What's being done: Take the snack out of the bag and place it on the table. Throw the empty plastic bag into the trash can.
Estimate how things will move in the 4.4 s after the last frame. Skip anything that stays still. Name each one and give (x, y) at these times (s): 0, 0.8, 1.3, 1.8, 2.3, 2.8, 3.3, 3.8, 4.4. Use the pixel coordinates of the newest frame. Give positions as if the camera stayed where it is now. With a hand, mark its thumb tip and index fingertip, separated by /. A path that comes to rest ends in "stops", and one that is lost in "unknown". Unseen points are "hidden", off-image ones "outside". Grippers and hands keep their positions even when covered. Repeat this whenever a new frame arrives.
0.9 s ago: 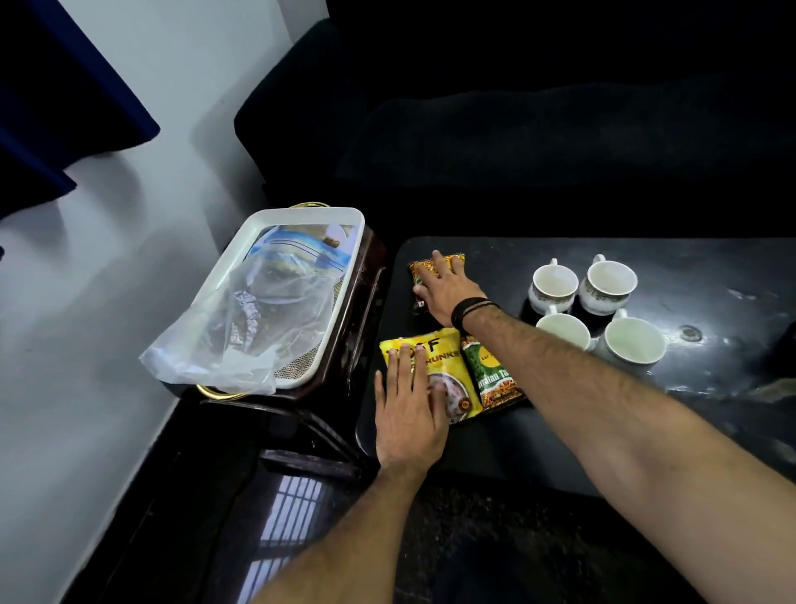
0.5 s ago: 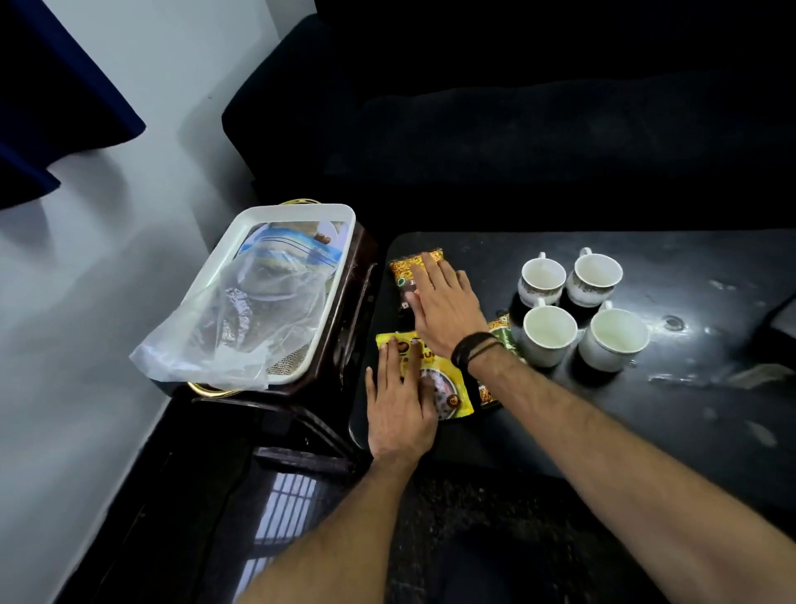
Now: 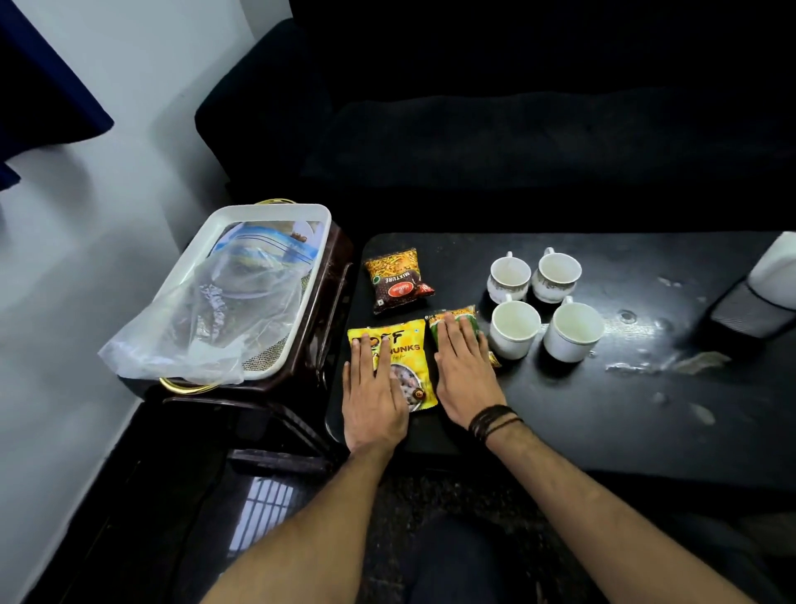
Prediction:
clear plastic bag with blue zip: (221, 305) (221, 305) (221, 305) (221, 305) (221, 305) (221, 305) (221, 305) (233, 296) (281, 276)
yellow soya chunks packet: (394, 366) (394, 366) (394, 366) (393, 367) (396, 369) (423, 357) stops
green snack packet: (461, 339) (455, 292) (455, 292) (457, 291) (452, 281) stops
left hand: (389, 371)/(380, 336) (390, 373)/(381, 337) (391, 374)/(381, 338) (391, 372)/(380, 338) (398, 367)/(387, 337) (396, 368)/(381, 338) (398, 373)/(378, 347) (207, 303)/(117, 308) (285, 312)/(269, 287)
right hand: (442, 356)/(443, 323) (393, 292)/(387, 259) (380, 302)/(392, 269) (435, 318)/(447, 280) (403, 343)/(399, 312) (428, 367)/(429, 330) (429, 366)/(435, 326) (315, 305)/(334, 283) (311, 296)/(291, 261)

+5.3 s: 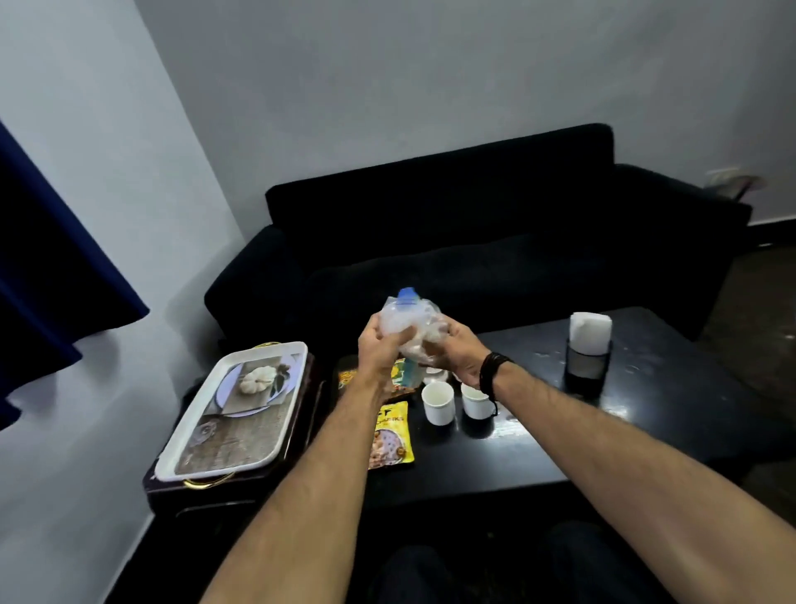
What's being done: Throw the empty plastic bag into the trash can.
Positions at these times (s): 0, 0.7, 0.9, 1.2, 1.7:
clear plastic bag with blue zip: (412, 324) (632, 364) (743, 415) outside outside
left hand: (416, 330)/(404, 314) (619, 381)/(614, 364) (691, 424)/(682, 410) (747, 538)/(737, 517) (757, 595)/(741, 567)
right hand: (419, 340)/(414, 326) (629, 371)/(628, 351) (750, 426)/(752, 405) outside outside

